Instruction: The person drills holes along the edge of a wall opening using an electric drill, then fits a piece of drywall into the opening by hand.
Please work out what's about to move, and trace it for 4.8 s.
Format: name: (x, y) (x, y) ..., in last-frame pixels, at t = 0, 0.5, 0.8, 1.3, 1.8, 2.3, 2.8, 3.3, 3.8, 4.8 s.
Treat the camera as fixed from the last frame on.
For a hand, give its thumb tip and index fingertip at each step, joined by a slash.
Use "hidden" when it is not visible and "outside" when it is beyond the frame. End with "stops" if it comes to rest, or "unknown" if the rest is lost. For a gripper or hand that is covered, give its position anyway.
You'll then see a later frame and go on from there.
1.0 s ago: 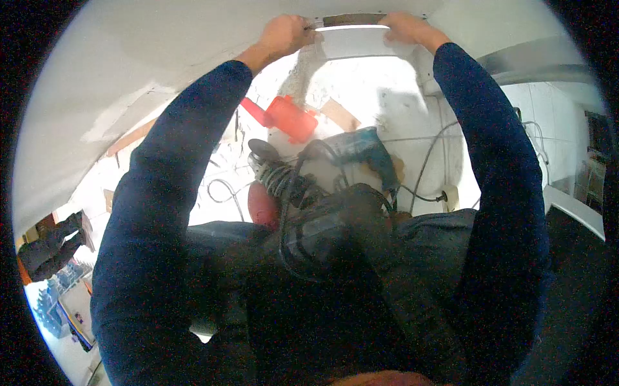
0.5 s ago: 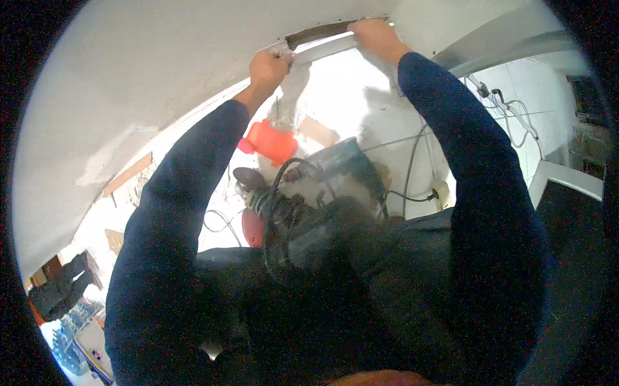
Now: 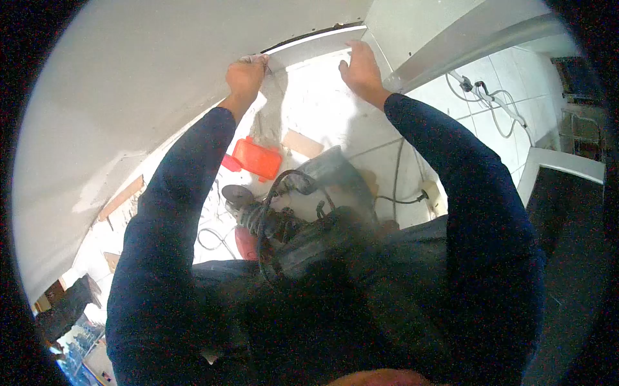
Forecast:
narrow white drywall piece: (315, 46) (310, 45) (310, 46) (313, 43) (313, 43) (304, 46) (303, 47) (308, 46) (307, 45) (295, 55)
left hand: (265, 58)/(261, 67) (261, 65)/(260, 68) (261, 80)/(268, 67) (274, 60)/(264, 61) (268, 63)/(263, 63) (198, 148)/(201, 138) (188, 157)/(190, 153) (198, 163)/(201, 157) (193, 169)/(195, 163) (158, 199)/(158, 196)
right hand: (342, 63)/(344, 39) (340, 51)/(344, 39) (336, 56)/(329, 50) (343, 62)/(342, 59) (347, 57)/(349, 52) (298, 54)/(303, 52) (283, 56)/(295, 50) (326, 37)/(318, 30) (334, 30)/(328, 25) (372, 118)/(362, 110)

